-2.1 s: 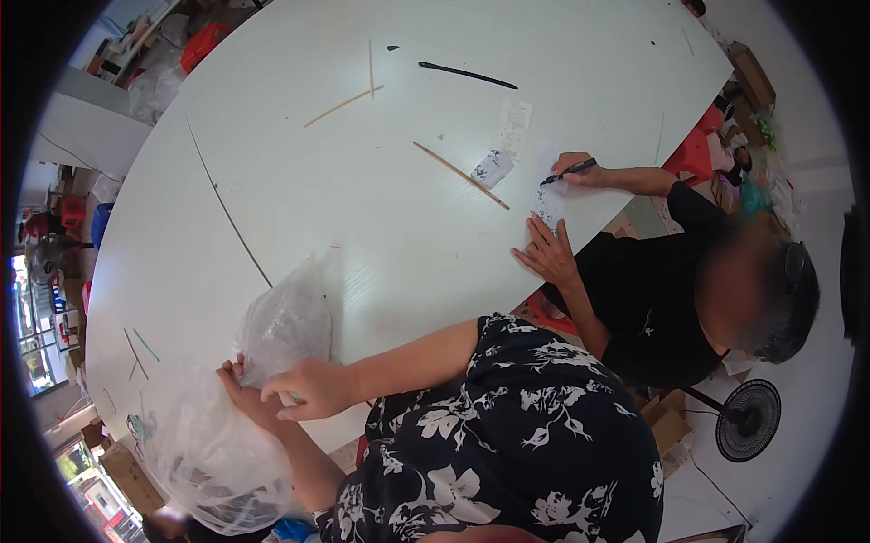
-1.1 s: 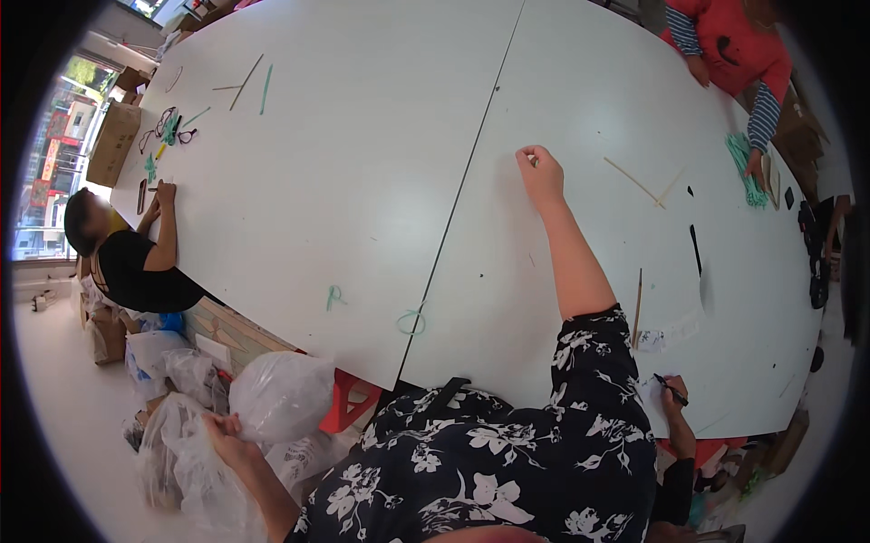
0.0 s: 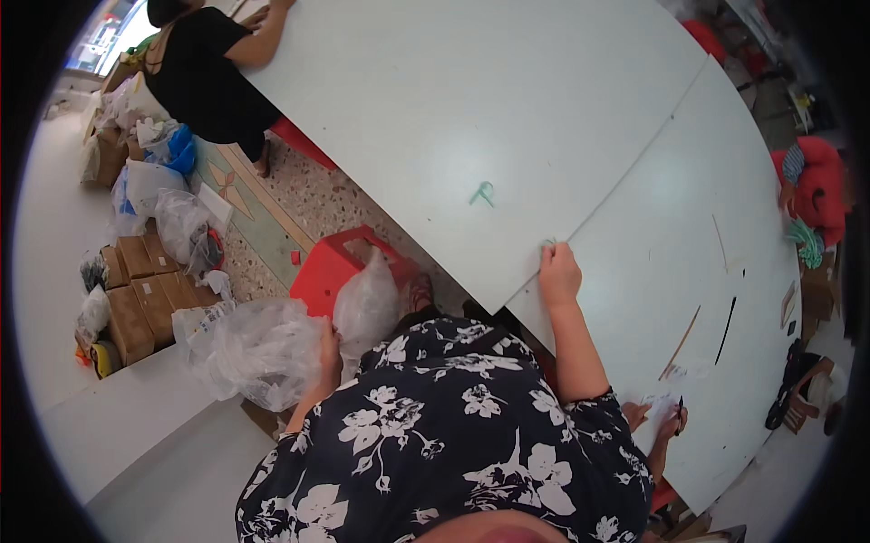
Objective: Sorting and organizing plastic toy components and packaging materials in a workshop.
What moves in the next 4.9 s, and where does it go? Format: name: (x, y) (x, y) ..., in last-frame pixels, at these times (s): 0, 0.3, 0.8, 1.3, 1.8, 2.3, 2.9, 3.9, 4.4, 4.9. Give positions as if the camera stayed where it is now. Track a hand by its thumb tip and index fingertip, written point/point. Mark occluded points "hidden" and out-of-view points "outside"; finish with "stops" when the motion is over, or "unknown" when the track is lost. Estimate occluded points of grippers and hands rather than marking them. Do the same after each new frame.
clear plastic bag: (306, 339) (303, 334) (298, 365) (297, 361) (297, 351) (295, 370) (312, 419) (317, 440) (276, 424) (243, 434)
green knotted tie: (483, 194) (483, 194) hidden hidden hidden (510, 196) (349, 315) hidden hidden hidden
red plastic stool: (340, 271) (340, 271) (340, 271) (340, 271) (340, 271) (340, 271) (340, 271) (355, 254) (391, 214) (309, 244)
left hand: (327, 319)/(336, 327) (332, 316)/(342, 325) (324, 338)/(335, 346) (319, 341)/(331, 347) (319, 337)/(331, 342) (318, 348)/(331, 352) (329, 410)/(341, 411) (335, 422)/(342, 419) (302, 399)/(308, 398) (268, 406)/(273, 400)
right hand: (545, 249)/(554, 251) (572, 239)/(580, 241) (493, 179)/(504, 182) (506, 167)/(517, 175) (509, 174)/(523, 178) (522, 158)/(517, 185) (345, 301)/(348, 304) (365, 249)/(371, 242) (398, 205)/(408, 202) (286, 257)/(294, 256)

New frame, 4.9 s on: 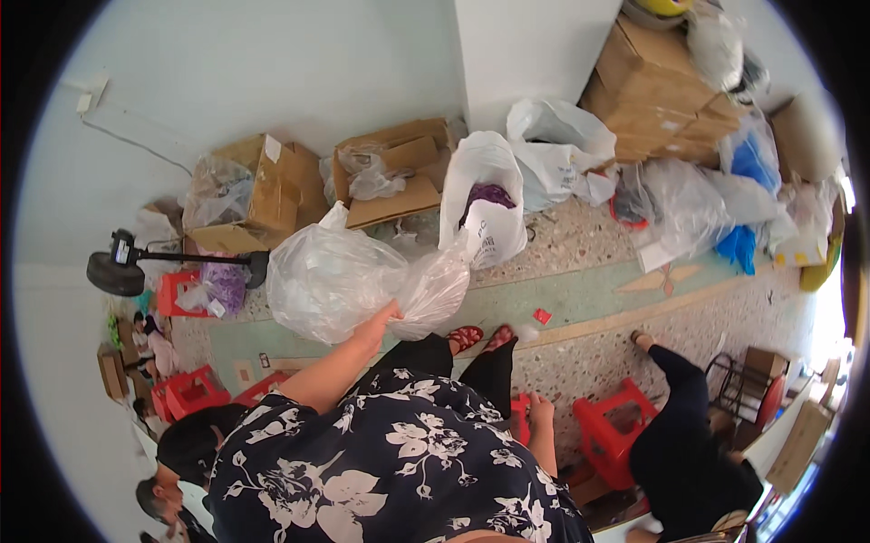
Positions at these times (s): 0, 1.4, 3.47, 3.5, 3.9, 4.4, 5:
clear plastic bag: (364, 282) (281, 213) (419, 139) stops
white handwritten paper note: hidden hidden hidden hidden (233, 345) (233, 345) (265, 362)
left hand: (394, 305)/(397, 317) (295, 203)/(301, 217) (396, 155)/(400, 163) (395, 157)/(399, 165) (409, 198)/(419, 204) (384, 254)/(403, 253) (273, 378)/(287, 373)
right hand: (531, 393)/(526, 400) (511, 267)/(511, 276) (454, 252)/(457, 260) (454, 247)/(456, 255) (438, 181)/(438, 193) (406, 221)/(414, 235) (332, 318)/(341, 322)

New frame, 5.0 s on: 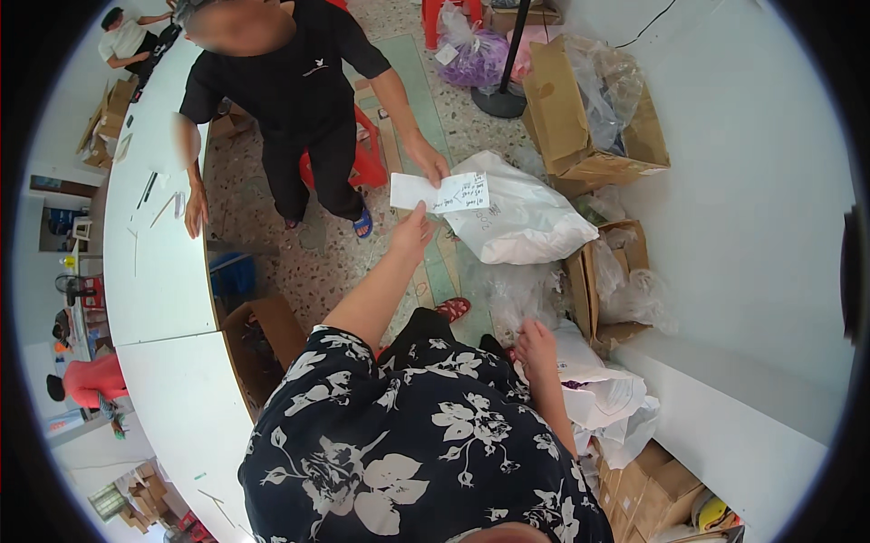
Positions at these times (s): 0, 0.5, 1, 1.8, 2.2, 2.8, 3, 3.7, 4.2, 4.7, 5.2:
white handwritten paper note: (439, 191) (460, 241) (588, 285) (647, 381) (636, 393) (636, 402) (638, 397) (633, 368) (586, 419) (517, 489) (448, 528)
left hand: (419, 205)/(421, 211) (446, 242)/(457, 240) (566, 277)/(576, 276) (629, 388)/(645, 362) (632, 385)/(643, 366) (640, 375)/(642, 388) (649, 380)/(648, 390) (633, 344)/(633, 347) (581, 397)/(581, 397) (527, 484)/(527, 488) (466, 535)/(458, 530)
right hand: (528, 321)/(525, 332) (520, 301)/(512, 309) (619, 355)/(608, 353) (633, 397)/(628, 396) (626, 405)/(623, 402) (632, 421)/(627, 421) (631, 422)/(629, 421) (617, 387)/(611, 387) (570, 419)/(573, 415) (510, 500)/(518, 497) (444, 532)/(446, 524)

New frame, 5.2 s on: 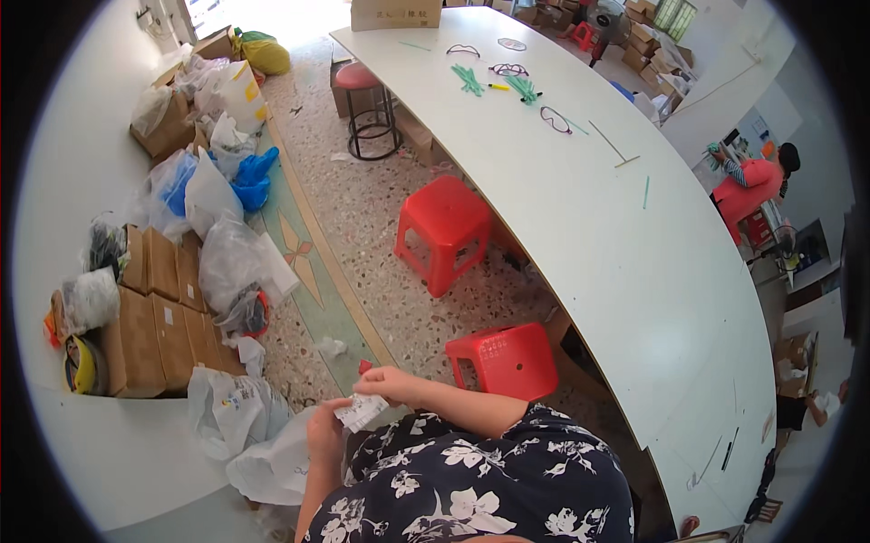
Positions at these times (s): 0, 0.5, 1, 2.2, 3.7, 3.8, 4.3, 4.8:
white handwritten paper note: (360, 411) (337, 361) (321, 320) (394, 343) (458, 368) (455, 369) hidden hidden
left hand: (334, 408)/(346, 401) (332, 350)/(333, 349) (308, 306)/(309, 309) (390, 328)/(390, 333) (445, 359)/(445, 364) (443, 364)/(443, 367) (291, 330)/(292, 333) (295, 333)/(296, 336)
right hand: (360, 386)/(362, 395) (337, 348)/(343, 352) (439, 442)/(441, 447) (458, 451)/(455, 461) (464, 358)/(451, 345) (463, 357)/(453, 346) (382, 490)/(383, 487) (396, 465)/(399, 461)

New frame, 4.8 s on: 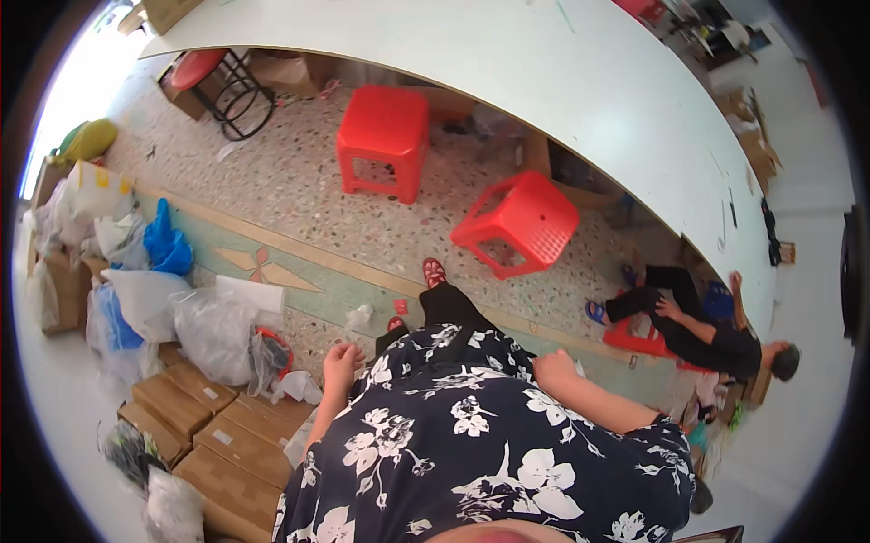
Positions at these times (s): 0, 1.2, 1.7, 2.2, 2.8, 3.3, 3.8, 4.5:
purple toy glasses frame: outside outside outside outside outside (431, 12) (395, 26) (388, 29)
left hand: (351, 345)/(352, 346) (291, 263)/(292, 265) (226, 245)/(230, 248) (247, 191)/(249, 196) (260, 99)/(259, 98) outside outside outside
right hand: (539, 374)/(535, 369) (447, 243)/(436, 233) (368, 211)/(361, 203) (406, 120)/(410, 128) outside (438, 13)/(433, 19) (402, 28)/(398, 31) (393, 30)/(394, 36)

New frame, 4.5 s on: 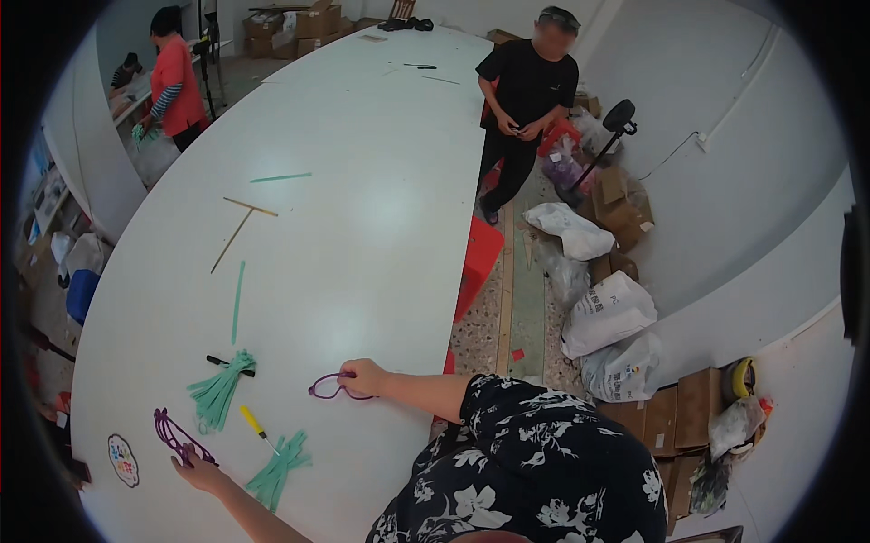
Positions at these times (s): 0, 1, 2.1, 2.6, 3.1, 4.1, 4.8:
purple toy glasses frame: (340, 386) (485, 349) (478, 377) (471, 382) (489, 324) (548, 229) (585, 270)
purple toy glasses frame: (190, 445) (463, 371) (465, 387) (471, 384) (493, 323) (549, 228) (589, 266)
bunch of purple toy glasses frames: (177, 436) (470, 364) (466, 383) (469, 382) (492, 322) (548, 226) (588, 267)
left hand: (185, 450)/(176, 450) (451, 382)/(452, 374) (464, 398)/(455, 389) (484, 407)/(460, 393) (500, 339)/(492, 334) (555, 243)/(543, 236) (581, 240)/(577, 240)
right hand: (340, 381)/(343, 379) (476, 360)/(470, 368) (481, 404)/(466, 375) (474, 397)/(471, 389) (499, 338)/(489, 334) (541, 232)/(538, 233) (582, 274)/(581, 275)

